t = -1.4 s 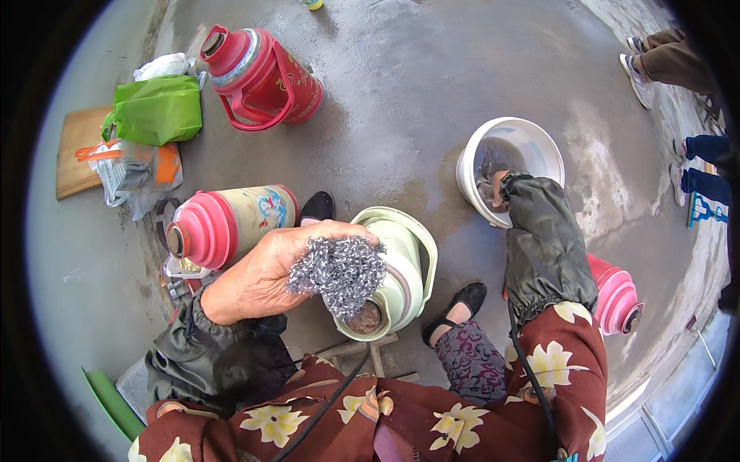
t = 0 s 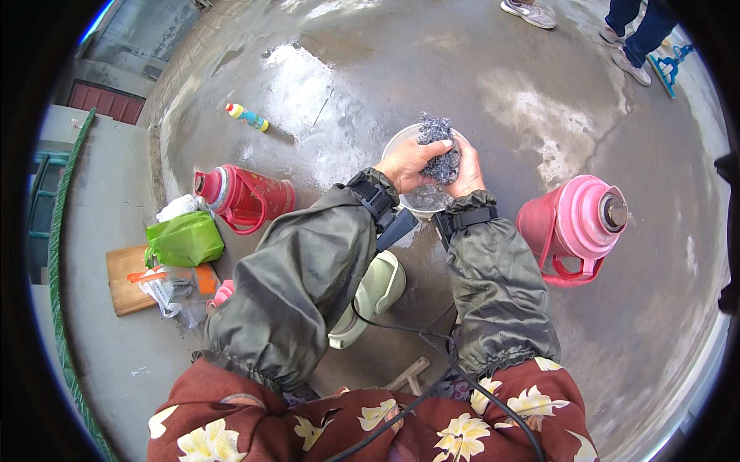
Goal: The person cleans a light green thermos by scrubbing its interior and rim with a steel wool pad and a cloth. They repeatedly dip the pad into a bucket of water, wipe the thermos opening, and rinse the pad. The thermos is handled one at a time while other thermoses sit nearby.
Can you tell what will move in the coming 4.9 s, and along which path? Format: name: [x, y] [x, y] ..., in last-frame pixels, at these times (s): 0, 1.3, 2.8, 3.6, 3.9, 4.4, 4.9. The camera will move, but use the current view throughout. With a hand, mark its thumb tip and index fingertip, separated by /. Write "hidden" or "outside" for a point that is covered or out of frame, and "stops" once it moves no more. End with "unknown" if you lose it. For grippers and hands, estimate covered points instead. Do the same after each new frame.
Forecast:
light green thermos: [370, 295] [370, 295] [354, 285] [352, 277] [349, 261] stops
steel wool pad: [437, 148] [436, 144] [313, 270] [316, 267] [316, 257] [322, 250] [323, 245]
patterned cloth rag: [432, 191] [426, 189] [358, 273] [346, 230] [357, 291] [373, 284] [393, 279]
left hand: [447, 141]/[449, 140] [438, 157]/[425, 140] [330, 285]/[303, 268] [331, 290]/[308, 247] [331, 282]/[308, 238] [335, 277]/[310, 236] [335, 274]/[312, 231]
right hand: [455, 134]/[439, 130] [446, 143]/[437, 154] [365, 276]/[356, 267] [351, 230]/[343, 223] [364, 307]/[355, 299] [376, 284]/[383, 274] [392, 276]/[391, 265]

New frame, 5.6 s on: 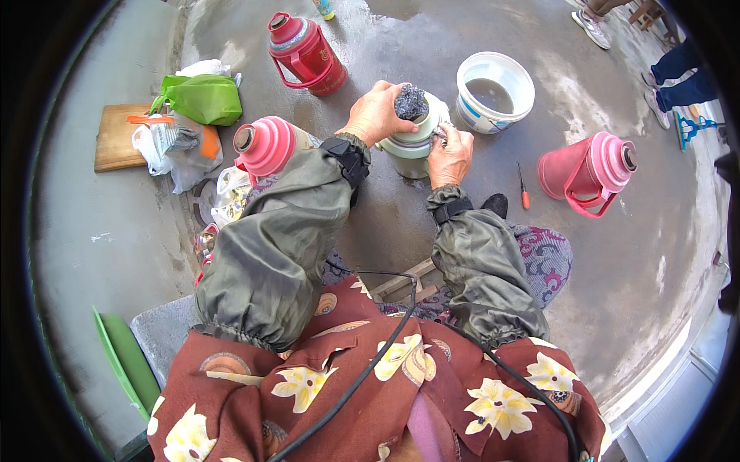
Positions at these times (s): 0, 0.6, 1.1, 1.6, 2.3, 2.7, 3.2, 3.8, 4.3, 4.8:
light green thermos: [415, 139] [421, 121] [421, 125] [415, 138] [414, 141] [419, 137] [423, 134] [427, 135] [424, 132] [414, 139]
patterned cloth rag: [439, 137] [419, 143] [411, 150] [436, 147] [449, 142] [456, 116] [454, 141] [453, 121] [434, 88] [440, 143]
right hand: [436, 138]/[442, 124] [422, 145]/[422, 134] [415, 149]/[418, 137] [438, 137]/[445, 132] [441, 132]/[447, 124] [455, 103]/[458, 99] [449, 130]/[447, 120] [441, 111]/[432, 105] [422, 85]/[424, 83] [435, 139]/[440, 131]

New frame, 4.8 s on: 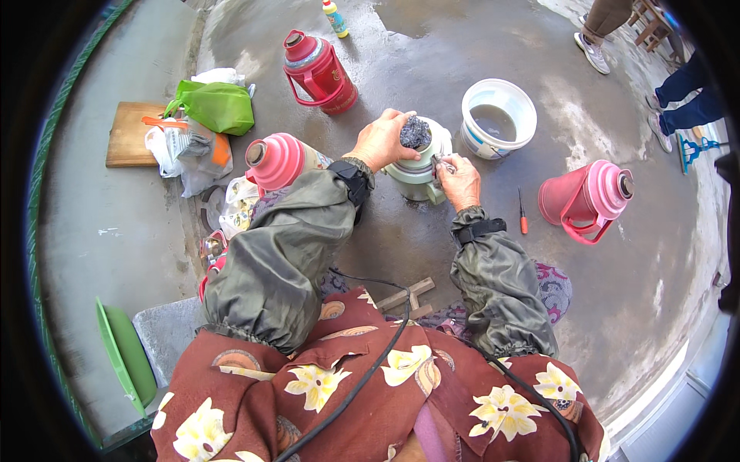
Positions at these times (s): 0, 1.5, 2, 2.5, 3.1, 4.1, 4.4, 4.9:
light green thermos: [419, 164] [438, 184] [436, 184] [431, 185] [429, 182] [410, 185] [402, 182] [402, 182]
steel wool pad: [415, 134] [417, 138] [426, 141] [430, 152] [434, 152] [394, 123] [378, 112] [390, 104]
patterned cloth rag: [443, 167] [489, 189] [448, 185] [460, 159] [467, 144] [465, 171] [448, 187] [446, 210]
left hand: [416, 158]/[413, 115] [415, 165]/[400, 127] [425, 168]/[407, 132] [424, 177]/[418, 143] [426, 176]/[420, 145] [410, 147]/[393, 120] [398, 131]/[388, 117] [404, 112]/[386, 95]
right hand: [438, 164]/[444, 157] [517, 177]/[503, 168] [443, 187]/[448, 181] [458, 160]/[460, 156] [463, 147]/[472, 146] [460, 169]/[473, 151] [450, 197]/[451, 170] [454, 213]/[445, 195]

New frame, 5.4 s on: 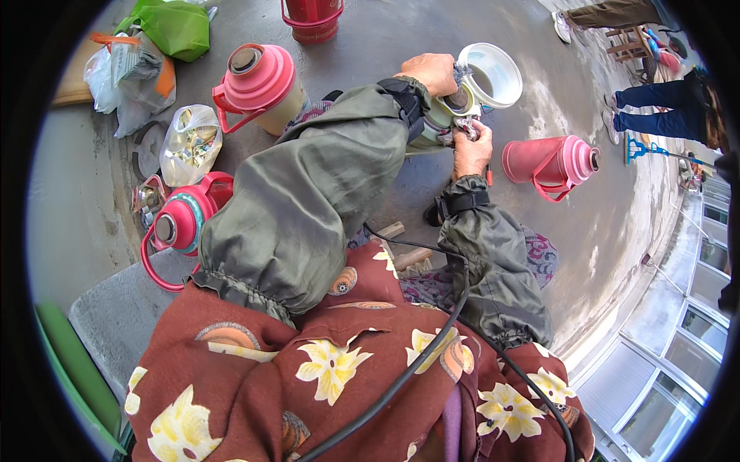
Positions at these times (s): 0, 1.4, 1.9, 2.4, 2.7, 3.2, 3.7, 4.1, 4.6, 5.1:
light green thermos: [442, 118] [435, 121] [432, 123] [419, 117] [419, 117] [419, 117] [419, 117] [424, 126] [423, 121] [428, 120]
steel wool pad: [460, 74] [454, 77] [452, 76] [442, 46] [422, 57] [388, 95] [412, 88] [404, 94] [393, 102] [409, 113]
patterned cloth rag: [464, 129] [463, 136] [460, 136] [471, 149] [466, 171] [452, 145] [426, 118] [459, 174] [459, 160] [462, 88]
left hand: [454, 90]/[447, 70] [449, 91]/[445, 73] [447, 92]/[442, 72] [456, 45]/[422, 33] [432, 59]/[415, 49] [406, 80]/[385, 80] [420, 74]/[408, 71] [414, 114]/[470, 88] [421, 102]/[452, 85] [433, 107]/[446, 75]
right hand: [455, 132]/[470, 123] [474, 119]/[480, 117] [459, 117]/[463, 111] [492, 144]/[490, 139] [475, 147]/[466, 154] [468, 134]/[459, 124] [429, 131]/[437, 123] [466, 165]/[464, 159] [465, 151]/[464, 145] [466, 86]/[465, 79]

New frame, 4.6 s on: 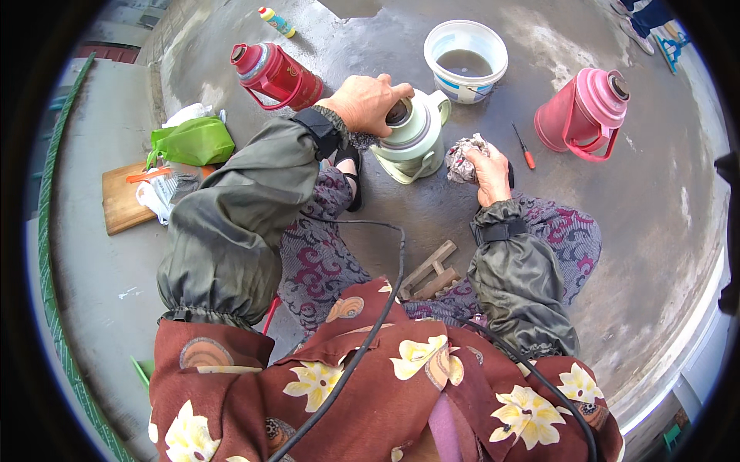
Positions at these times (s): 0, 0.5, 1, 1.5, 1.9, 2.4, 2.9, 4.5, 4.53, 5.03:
light green thermos: [410, 139] [415, 134] [410, 133] [410, 137] [408, 132] [402, 127] [421, 126] [411, 137] [411, 138] [406, 131]
steel wool pad: [362, 140] [381, 142] [379, 148] [385, 143] [391, 126] [358, 143] [384, 144] [445, 161] [446, 160] [423, 139]
patterned cloth rag: [465, 159] [433, 85] [433, 125] [447, 120] [458, 132] [436, 111] [420, 145] [457, 184] [456, 185] [450, 129]
left hand: [387, 126]/[409, 93] [400, 125]/[399, 86] [397, 128]/[390, 91] [400, 123]/[392, 91] [406, 108]/[369, 85] [381, 134]/[377, 73] [399, 127]/[411, 82] [393, 123]/[427, 92] [394, 121]/[425, 93] [401, 124]/[402, 87]
right hand: [466, 148]/[464, 141] [433, 82]/[433, 75] [433, 131]/[432, 122] [436, 125]/[437, 115] [457, 128]/[460, 122] [430, 121]/[435, 108] [420, 155]/[416, 139] [453, 151]/[452, 144] [455, 151]/[454, 144] [434, 131]/[451, 126]

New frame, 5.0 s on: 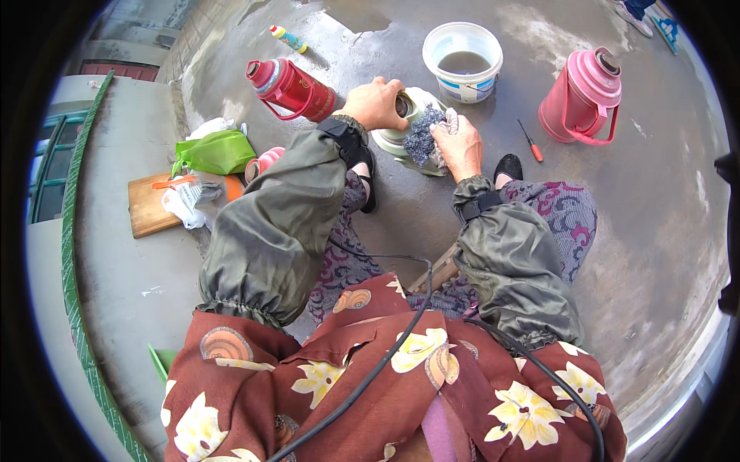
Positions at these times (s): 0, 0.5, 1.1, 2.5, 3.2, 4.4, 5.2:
light green thermos: [409, 131] [408, 131] [413, 134] [418, 119] [417, 126] [413, 127] [409, 126]
steel wool pad: [423, 136] [426, 114] [428, 100] [402, 150] [442, 97] [432, 121] [458, 121]
patterned cloth rag: [449, 125] [435, 88] [425, 82] [416, 129] [443, 78] [432, 97] [477, 122]
left hand: [402, 123]/[400, 89] [395, 131]/[398, 90] [398, 131]/[400, 90] [399, 123]/[397, 82] [401, 127]/[400, 86] [397, 128]/[397, 87] [400, 125]/[373, 92]
right hand: [433, 127]/[450, 122] [423, 105]/[434, 95] [423, 95]/[423, 84] [406, 139]/[419, 126] [438, 91]/[439, 78] [429, 109]/[432, 91] [454, 111]/[460, 93]

